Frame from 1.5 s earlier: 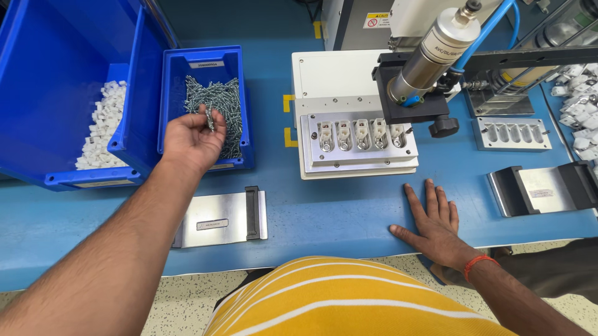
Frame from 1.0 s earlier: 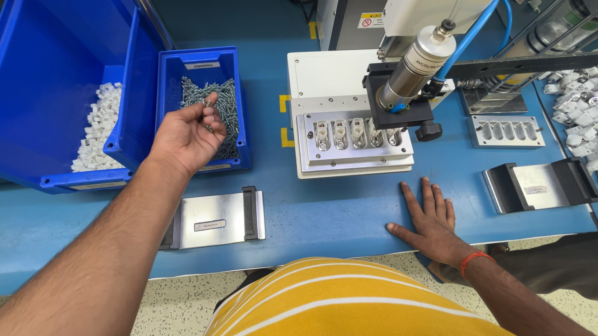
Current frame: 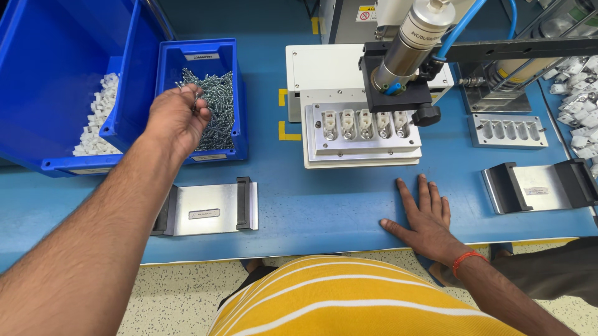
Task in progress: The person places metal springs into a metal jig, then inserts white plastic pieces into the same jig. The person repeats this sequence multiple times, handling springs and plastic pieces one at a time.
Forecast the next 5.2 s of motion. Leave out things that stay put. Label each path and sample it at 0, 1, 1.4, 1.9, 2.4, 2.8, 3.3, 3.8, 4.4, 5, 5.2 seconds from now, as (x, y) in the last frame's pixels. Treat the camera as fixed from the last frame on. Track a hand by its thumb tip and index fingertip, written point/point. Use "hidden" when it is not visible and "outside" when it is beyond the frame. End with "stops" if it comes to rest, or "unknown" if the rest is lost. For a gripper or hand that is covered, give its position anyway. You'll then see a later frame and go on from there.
bunch of metal springs: (190, 95) (324, 159) (331, 156) (340, 154) (344, 152) (310, 144) (314, 132) (308, 134) (311, 140) (327, 140) (318, 144)
metal spring: hidden hidden hidden hidden hidden hidden (380, 143) (451, 101) (434, 116) hidden hidden
metal spring: hidden hidden hidden hidden hidden hidden (364, 137) (359, 132) (355, 136) (381, 160) (377, 161)
left hand: (190, 86)/(197, 87) (318, 137)/(340, 133) (320, 135)/(337, 128) (313, 121)/(335, 136) (327, 130)/(339, 138) (355, 151)/(341, 145) (371, 149)/(340, 142) (358, 146)/(333, 142) (358, 149)/(336, 144) (387, 181)/(361, 156) (381, 176)/(348, 162)
right hand: (384, 225)/(398, 185) (337, 196)/(336, 134) (341, 190)/(351, 140) (349, 185)/(360, 137) (359, 175)/(368, 131) (372, 170)/(375, 126) (401, 149)/(392, 129) (466, 98)/(471, 90) (446, 112)/(451, 102) (396, 158)/(388, 143) (391, 167)/(385, 150)

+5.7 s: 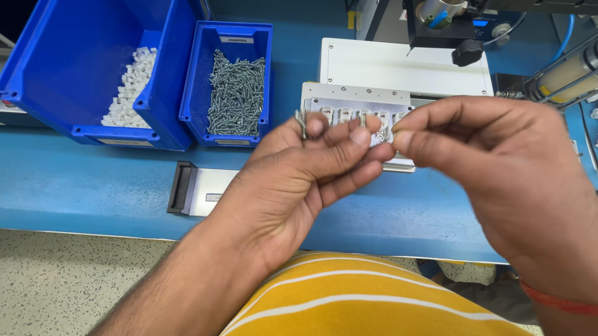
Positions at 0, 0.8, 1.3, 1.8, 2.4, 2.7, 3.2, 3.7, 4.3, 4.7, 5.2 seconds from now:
bunch of metal springs: (302, 123) (271, 113) (303, 117) (268, 103) (263, 113) (282, 114) (275, 117) (269, 120) (292, 112) (296, 112) (268, 128)
metal spring: (386, 135) (391, 120) hidden hidden hidden hidden hidden hidden hidden hidden hidden
left hand: (356, 134)/(326, 130) (318, 123)/(296, 125) (347, 145)/(346, 131) (311, 108)/(289, 111) (320, 129)/(285, 124) (336, 135)/(307, 134) (272, 108)/(282, 124) (283, 122)/(307, 127) (298, 115)/(321, 113) (306, 110)/(327, 119) (279, 132)/(298, 133)
right hand: (410, 140)/(403, 129) (397, 124)/(403, 113) (366, 150)/(353, 134) (385, 120)/(386, 110) (373, 121)/(377, 106) (358, 135)/(347, 121) (376, 102)/(376, 93) (363, 121)/(366, 113) (327, 144)/(324, 115) (330, 126)/(330, 110) (351, 109)/(352, 105)

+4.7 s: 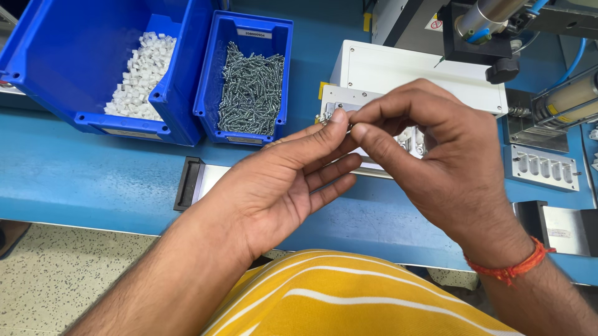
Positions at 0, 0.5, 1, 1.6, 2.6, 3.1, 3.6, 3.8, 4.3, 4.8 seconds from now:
metal jig with five slots: (384, 136) (384, 136) (384, 136) (391, 128) (221, 179) (243, 191) (237, 196) stops
bunch of metal springs: (323, 119) (289, 131) (267, 128) hidden hidden hidden hidden hidden hidden hidden
handful of white plastic pieces: hidden hidden hidden hidden hidden hidden (203, 105) (194, 84) (175, 82) (189, 129)
white and metal switch part: (351, 127) (351, 127) (351, 127) (352, 121) (192, 175) (215, 186) (210, 189) (210, 189) (210, 189) hidden
white and metal switch part: (369, 133) (369, 133) (369, 133) (373, 122) (208, 176) (230, 188) (219, 193) stops
white and metal switch part: hidden hidden hidden (392, 125) (224, 178) (246, 190) (232, 195) stops
white and metal switch part: hidden hidden hidden (411, 128) hidden hidden (246, 197) stops
left hand: (337, 118)/(354, 128) (302, 137)/(318, 138) (279, 133)/(283, 137) (245, 144)/(247, 134) (123, 260)/(115, 247) (190, 110)/(180, 87) (209, 90)/(217, 94) (186, 67)/(202, 73) (169, 58)/(179, 74) (223, 142)/(212, 183)
right hand: (360, 136)/(361, 121) (370, 116)/(371, 112) (359, 119)/(373, 107) (382, 164)/(385, 99) (227, 206)/(224, 159) (245, 216)/(248, 162) (269, 225)/(282, 199) (256, 218)/(266, 196) (260, 208)/(270, 190) (224, 177)/(228, 151)

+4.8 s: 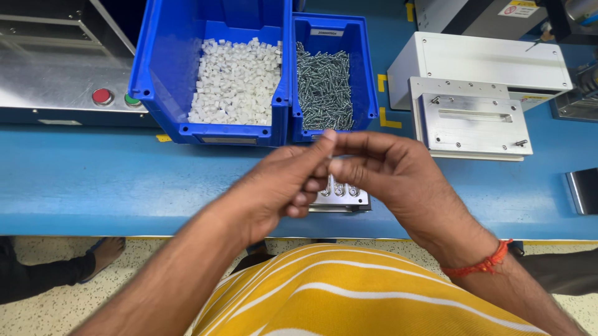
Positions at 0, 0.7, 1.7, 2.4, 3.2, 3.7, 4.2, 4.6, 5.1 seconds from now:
handful of white plastic pieces: (260, 126) (293, 195) (288, 195) (314, 179) (291, 173) (293, 181) (296, 182) stops
left hand: (329, 133)/(317, 174) (304, 179)/(316, 178) (289, 182)/(304, 182) (317, 164)/(329, 162) (301, 170)/(308, 166) (294, 181)/(301, 174) (297, 178)/(307, 172) (305, 176)/(315, 167) (306, 168)/(313, 162)
right hand: (339, 165)/(328, 141) (371, 174)/(366, 171) (358, 176)/(355, 176) (341, 174)/(340, 154) (354, 180)/(352, 176) (346, 181)/(347, 178) (343, 182)/(347, 178) (335, 175)/(335, 166) (341, 163)/(338, 159)

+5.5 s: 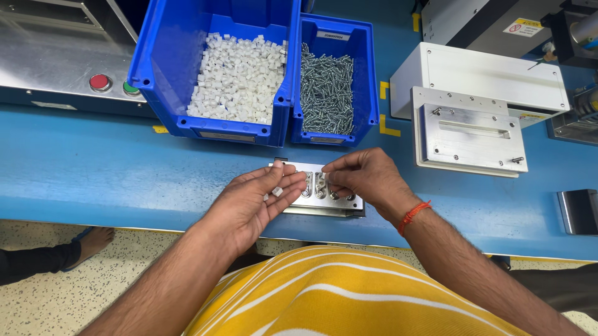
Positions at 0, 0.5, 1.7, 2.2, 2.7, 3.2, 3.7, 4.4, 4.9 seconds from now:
handful of white plastic pieces: (274, 192) (264, 194) (272, 194) (268, 192) (266, 177) (279, 173) hidden hidden hidden
left hand: (279, 164)/(293, 173) (274, 171)/(283, 168) (284, 183)/(295, 174) (271, 180)/(285, 171) (263, 166)/(278, 151) (278, 160)/(299, 147) (248, 121)/(259, 106) (268, 145)/(276, 143) (292, 183)/(289, 184)
right hand: (331, 175)/(327, 172) (326, 178)/(329, 176) (321, 176)/(320, 170) (314, 179)/(317, 176) (313, 178)/(314, 172) (283, 185)/(287, 168) (294, 156)/(296, 149) (298, 180)/(299, 178) (299, 178)/(302, 177)

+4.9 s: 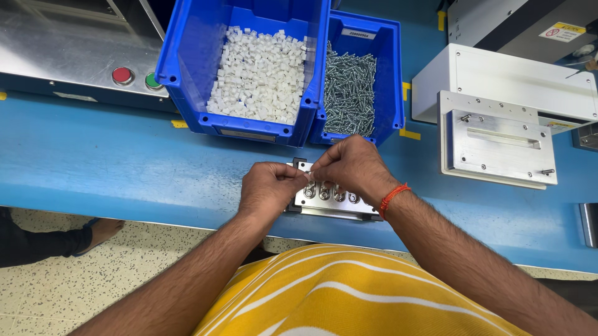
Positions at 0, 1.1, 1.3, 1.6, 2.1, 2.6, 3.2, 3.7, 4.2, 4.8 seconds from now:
white and metal switch part: (309, 187) (309, 187) (310, 182) (312, 178) hidden hidden hidden (87, 177) hidden hidden
white and metal switch part: (324, 189) (324, 189) (327, 184) (338, 167) hidden hidden hidden (95, 174) hidden hidden
white and metal switch part: (339, 192) (339, 192) (339, 192) (339, 192) (339, 192) (341, 187) (206, 179) (103, 173) hidden hidden
white and metal switch part: hidden hidden hidden hidden (351, 187) (368, 188) (310, 134) (112, 171) hidden hidden
white and metal switch part: (369, 192) (369, 192) (369, 192) (369, 192) (369, 192) (378, 192) (325, 140) (120, 169) hidden hidden
left hand: (307, 181)/(303, 181) (306, 180)/(301, 178) (307, 193)/(299, 173) (311, 187)/(307, 168) (322, 158)/(320, 161) (337, 194)/(334, 175) (285, 138)/(317, 140) (84, 173)/(105, 151) outside/(10, 132) (296, 233)/(291, 173)
right hand: (315, 176)/(317, 174) (316, 177)/(318, 171) (327, 194)/(329, 172) (332, 178)/(338, 160) (357, 196)/(361, 174) (365, 201)/(369, 177) (313, 148)/(312, 116) (300, 185)/(291, 152) (346, 218)/(344, 186) (348, 216)/(344, 162)

